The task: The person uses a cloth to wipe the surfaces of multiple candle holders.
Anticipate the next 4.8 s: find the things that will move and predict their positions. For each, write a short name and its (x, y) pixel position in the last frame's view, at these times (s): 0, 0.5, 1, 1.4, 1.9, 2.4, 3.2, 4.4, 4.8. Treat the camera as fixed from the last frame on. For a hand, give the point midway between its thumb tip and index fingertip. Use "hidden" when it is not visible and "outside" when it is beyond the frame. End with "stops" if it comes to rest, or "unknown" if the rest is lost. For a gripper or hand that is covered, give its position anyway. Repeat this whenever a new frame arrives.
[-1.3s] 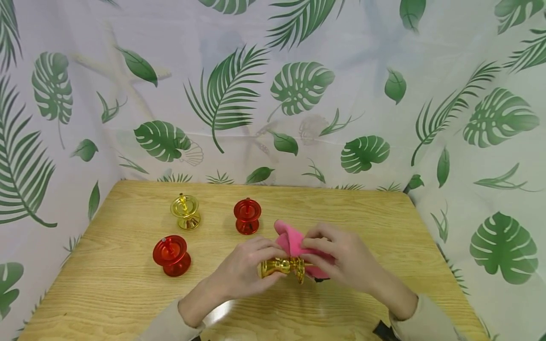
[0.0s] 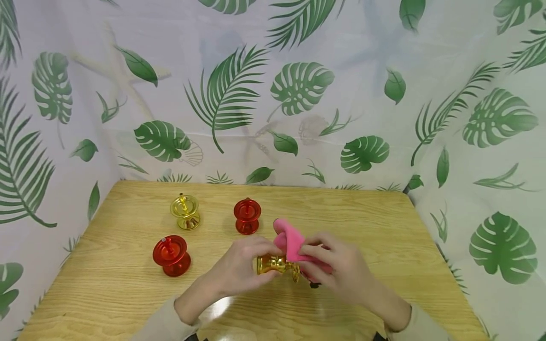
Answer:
gold candle holder: (284, 266) (282, 258) (277, 240) (278, 233) (280, 237) (284, 242) (284, 240) (293, 246) (292, 245)
pink cloth with black trim: (300, 250) (310, 262) (306, 259) (301, 260) (303, 262) (308, 262) (308, 250) (313, 268) (314, 263)
left hand: (289, 257) (286, 254) (284, 236) (286, 227) (287, 226) (291, 229) (290, 228) (297, 229) (295, 230)
right hand: (305, 252) (317, 227) (322, 223) (320, 227) (322, 226) (323, 228) (312, 242) (318, 233) (317, 233)

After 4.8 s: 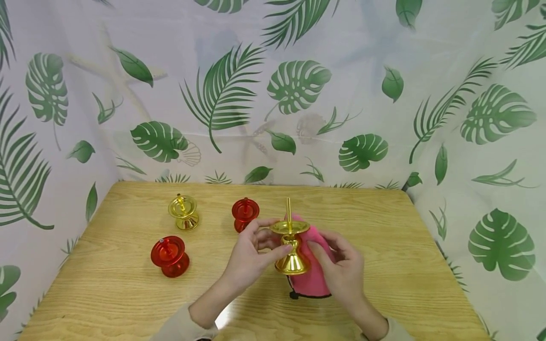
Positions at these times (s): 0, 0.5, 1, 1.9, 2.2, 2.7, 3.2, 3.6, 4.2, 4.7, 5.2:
pink cloth with black trim: (312, 262) (306, 247) (309, 253) (311, 266) (314, 264) (312, 254) (308, 249) (312, 261) (313, 263) (316, 258) (309, 245)
right hand: (315, 232) (307, 244) (308, 239) (314, 233) (315, 234) (311, 243) (308, 248) (313, 237) (316, 236) (315, 238) (311, 251)

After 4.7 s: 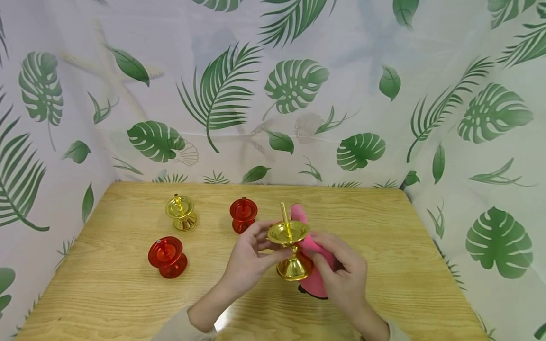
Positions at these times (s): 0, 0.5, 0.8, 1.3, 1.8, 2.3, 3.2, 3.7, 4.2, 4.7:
gold candle holder: (292, 249) (285, 244) (288, 248) (289, 245) (289, 235) (288, 227) (289, 217) stops
pink cloth with black trim: (314, 258) (307, 245) (309, 252) (326, 264) (340, 269) (342, 271) (341, 272) stops
left hand: (296, 231) (291, 229) (293, 231) (292, 231) (293, 224) (293, 217) (293, 210) (275, 224) (247, 219) (251, 210)
right hand: (313, 238) (309, 251) (310, 245) (331, 237) (349, 239) (350, 241) (349, 242) stops

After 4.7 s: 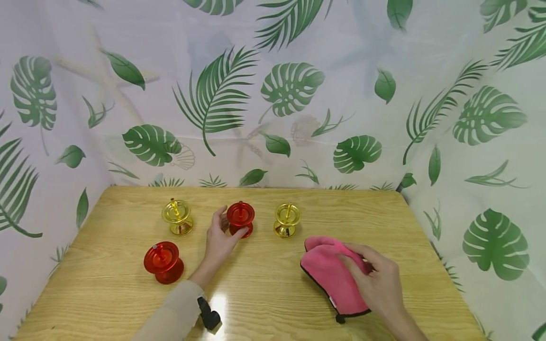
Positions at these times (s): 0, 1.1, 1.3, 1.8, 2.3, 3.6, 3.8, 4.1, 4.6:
red candle holder: (241, 219) (250, 233) (257, 238) (276, 258) (282, 266) (278, 268) stops
pink cloth with black trim: (334, 275) (326, 267) (323, 266) (319, 272) (323, 284) (309, 291) (308, 287) stops
left hand: (248, 213) (262, 223) (267, 228) (286, 246) (292, 253) (287, 253) stops
right hand: (343, 245) (336, 237) (333, 234) (318, 237) (309, 246) (295, 262) (297, 263) (307, 262) (301, 260)

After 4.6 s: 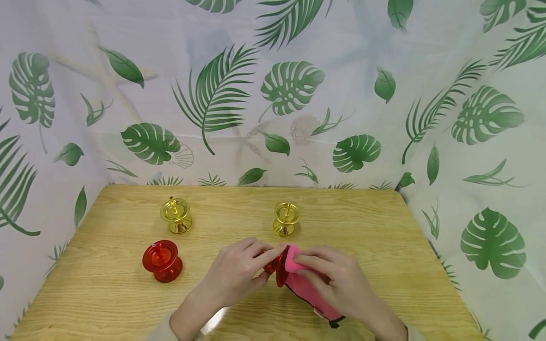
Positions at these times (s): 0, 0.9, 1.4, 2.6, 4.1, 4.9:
red candle holder: (276, 265) (275, 265) (271, 262) (268, 261) stops
pink cloth with black trim: (309, 284) (306, 296) (299, 281) (302, 284) (294, 296) (300, 285)
left hand: (287, 251) (285, 249) (282, 249) (278, 249) (279, 243) (276, 247)
right hand: (301, 259) (296, 250) (292, 259) (300, 256) (287, 254) (303, 249)

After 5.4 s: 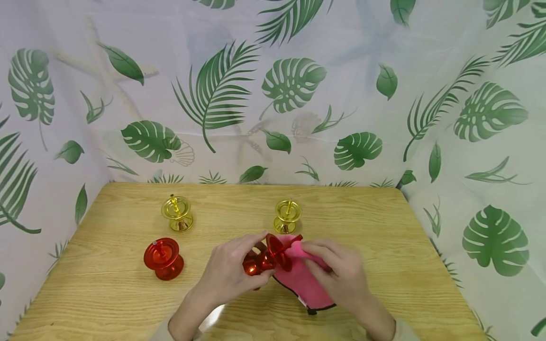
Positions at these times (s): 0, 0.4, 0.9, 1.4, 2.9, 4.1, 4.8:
pink cloth with black trim: (303, 276) (296, 278) (294, 292) (298, 283) (300, 288) (300, 268) (299, 271)
left hand: (279, 246) (279, 247) (281, 248) (280, 248) (281, 248) (279, 233) (278, 235)
right hand: (307, 246) (292, 255) (287, 252) (300, 252) (292, 255) (305, 239) (296, 239)

